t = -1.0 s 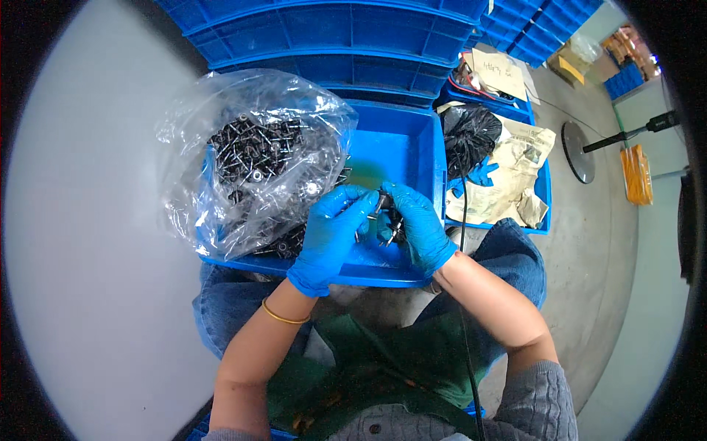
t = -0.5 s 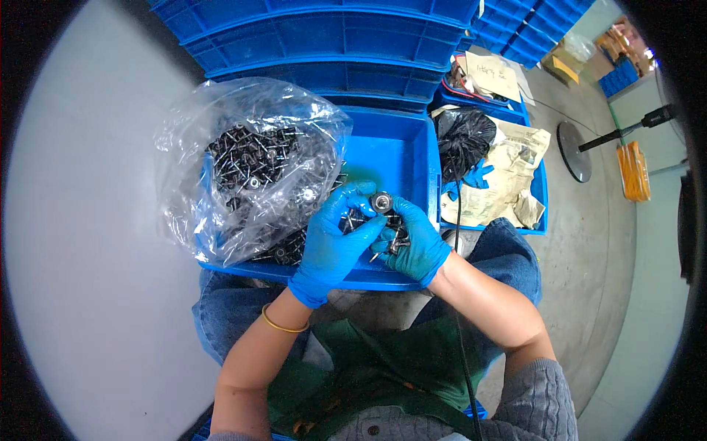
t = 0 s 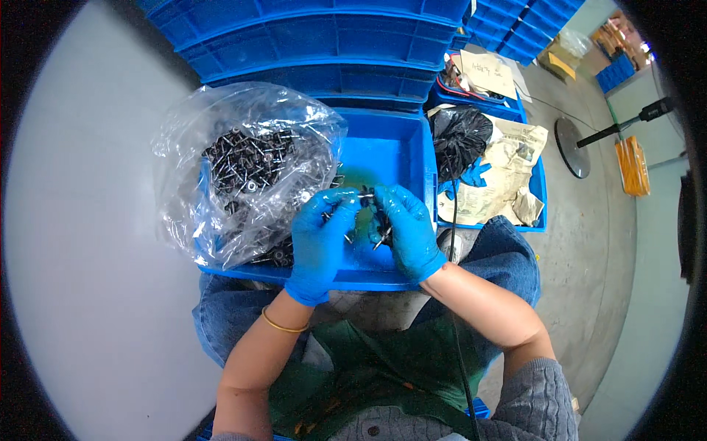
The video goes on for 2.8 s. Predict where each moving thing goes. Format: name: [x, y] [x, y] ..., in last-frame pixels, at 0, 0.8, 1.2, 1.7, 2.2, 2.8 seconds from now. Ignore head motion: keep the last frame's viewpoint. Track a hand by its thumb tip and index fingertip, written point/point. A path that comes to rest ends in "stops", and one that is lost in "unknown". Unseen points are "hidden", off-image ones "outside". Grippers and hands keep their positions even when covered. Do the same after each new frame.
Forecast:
handful of dark metal parts with shafts: [383, 227] [389, 222] [390, 233] [447, 176] [493, 286] hidden
handful of dark metal parts with shafts: [340, 227] [339, 234] [338, 228] [336, 220] [308, 234] [280, 231]
left hand: [355, 207]/[352, 197] [340, 212]/[354, 209] [339, 203]/[348, 211] [331, 195]/[346, 203] [302, 209]/[317, 212] [276, 212]/[280, 215]
right hand: [380, 194]/[372, 195] [366, 204]/[355, 201] [366, 202]/[353, 201] [445, 139]/[424, 137] [496, 274]/[492, 274] [497, 277]/[494, 274]

